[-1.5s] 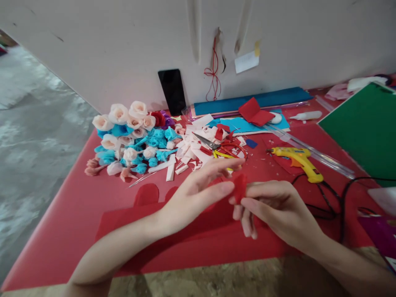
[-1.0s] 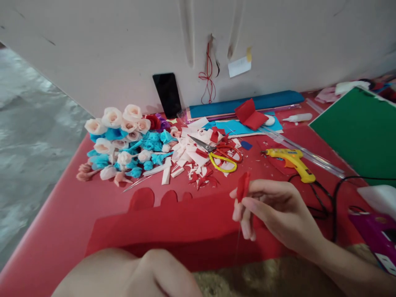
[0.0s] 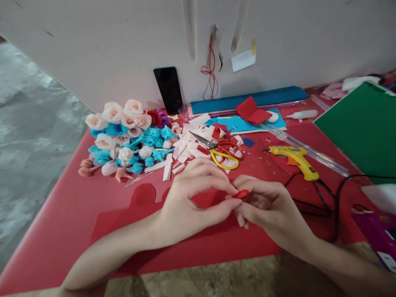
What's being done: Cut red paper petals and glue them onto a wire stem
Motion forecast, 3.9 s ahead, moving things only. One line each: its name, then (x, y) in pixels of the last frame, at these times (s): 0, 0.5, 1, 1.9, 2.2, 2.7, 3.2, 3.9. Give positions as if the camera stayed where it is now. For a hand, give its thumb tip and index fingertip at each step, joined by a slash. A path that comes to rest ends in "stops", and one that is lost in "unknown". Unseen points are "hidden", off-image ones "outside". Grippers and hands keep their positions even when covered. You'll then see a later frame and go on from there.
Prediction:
wire stem with red paper bud: (242, 196) (240, 199) (251, 190) (241, 187) (242, 187) (241, 191) (241, 188) (240, 184)
left hand: (239, 201)/(238, 197) (233, 202)/(230, 206) (229, 184)/(235, 190) (235, 195)/(240, 193) (231, 193)/(239, 192) (232, 192)/(234, 195) (231, 191)/(238, 190) (228, 186)/(240, 184)
right hand: (233, 207)/(237, 207) (238, 204)/(239, 206) (255, 184)/(257, 186) (249, 187)/(256, 190) (249, 185)/(253, 190) (240, 194)/(242, 193) (240, 191)/(244, 192) (241, 187)/(245, 192)

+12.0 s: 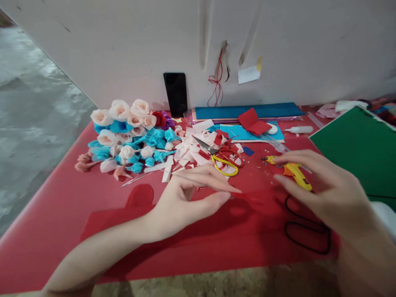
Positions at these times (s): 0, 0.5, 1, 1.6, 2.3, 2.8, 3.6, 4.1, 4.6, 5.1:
wire stem with red paper bud: (245, 197) (247, 207) (251, 208) (251, 214) (251, 221) (249, 223) (248, 222) (249, 221) (249, 217) (250, 221)
left hand: (229, 197)/(245, 195) (235, 204)/(255, 208) (235, 204)/(254, 206) (236, 211)/(255, 209) (241, 217)/(257, 218) (239, 223)/(247, 218) (241, 218)/(244, 216) (240, 216)/(241, 216) (240, 216)/(240, 216) (241, 222)/(246, 223)
right hand: (277, 175)/(277, 165) (252, 205)/(254, 207) (258, 208)/(258, 210) (265, 215)/(260, 219) (255, 221)/(250, 222) (257, 221)/(254, 218) (254, 217)/(251, 217) (252, 212)/(248, 215) (252, 210)/(246, 211) (255, 216)/(253, 219)

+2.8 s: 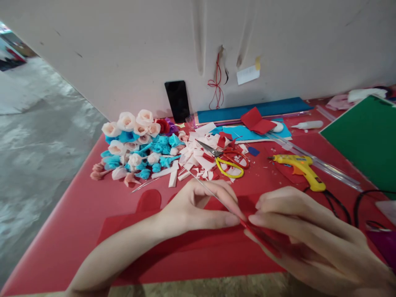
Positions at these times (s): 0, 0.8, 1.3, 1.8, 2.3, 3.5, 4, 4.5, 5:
wire stem with red paper bud: (249, 227) (249, 226) (249, 225) (249, 221) (250, 225) (251, 230) (250, 218) (249, 208) (244, 206)
left hand: (239, 227)/(246, 222) (241, 222)/(243, 220) (241, 220)/(241, 220) (241, 220)/(240, 220) (241, 226)/(246, 227) (240, 230)/(248, 230) (238, 215)/(242, 216) (232, 210)/(241, 207) (240, 202)/(243, 209)
right hand: (258, 224)/(254, 222) (255, 220)/(251, 221) (253, 216)/(247, 219) (252, 214)/(245, 215) (255, 220)/(253, 223) (258, 228)/(264, 236) (252, 224)/(264, 222) (262, 209)/(263, 209) (248, 200)/(247, 202)

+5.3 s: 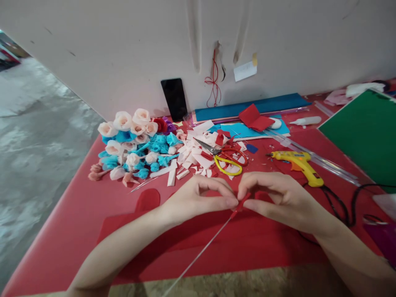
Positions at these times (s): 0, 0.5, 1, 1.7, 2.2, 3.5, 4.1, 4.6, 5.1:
wire stem with red paper bud: (239, 206) (238, 193) (233, 189) (232, 190) (233, 192) (227, 180) (210, 190) (207, 189) (206, 190)
left hand: (237, 204)/(239, 209) (237, 203)/(239, 208) (234, 199)/(234, 201) (233, 198)/(234, 202) (228, 194)/(238, 197) (230, 190)/(232, 193) (211, 183)/(209, 185) (186, 201)/(194, 196) (186, 203)/(191, 201)
right hand: (241, 201)/(239, 201) (243, 190)/(238, 185) (226, 213)/(230, 228) (225, 212)/(229, 234) (230, 214)/(229, 231) (221, 198)/(221, 207) (215, 201)/(217, 206) (212, 202)/(214, 208) (212, 202)/(213, 209)

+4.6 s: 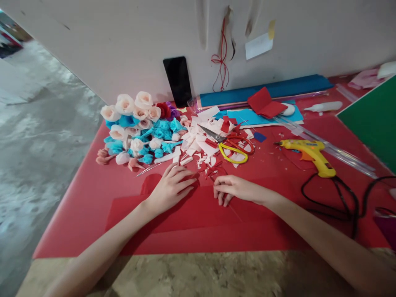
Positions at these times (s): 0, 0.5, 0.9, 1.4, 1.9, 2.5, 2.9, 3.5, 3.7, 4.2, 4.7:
wire stem with red paper bud: (210, 176) (210, 176) (210, 177) (211, 177) (210, 177) (224, 177) (267, 164) (240, 176) (240, 178) (240, 180) (255, 176)
round red paper petal: (194, 181) (194, 181) (194, 181) (194, 181) (193, 184) (212, 173) (244, 169) (234, 172) (235, 175) (235, 176) (248, 174)
left hand: (190, 186)/(197, 182) (189, 188)/(194, 187) (190, 188)/(193, 189) (189, 187)/(194, 189) (190, 187)/(195, 188) (213, 174)/(214, 171) (243, 187)/(247, 159) (231, 172)/(246, 188) (237, 182)/(251, 182) (239, 184)/(247, 191) (240, 185)/(251, 184)
right hand: (215, 188)/(217, 194) (215, 188)/(217, 195) (214, 188)/(217, 195) (214, 188)/(217, 195) (214, 188)/(217, 195) (226, 191)/(229, 200) (255, 181)/(254, 193) (244, 191)/(240, 197) (245, 192)/(244, 198) (241, 195)/(244, 205) (250, 191)/(253, 215)

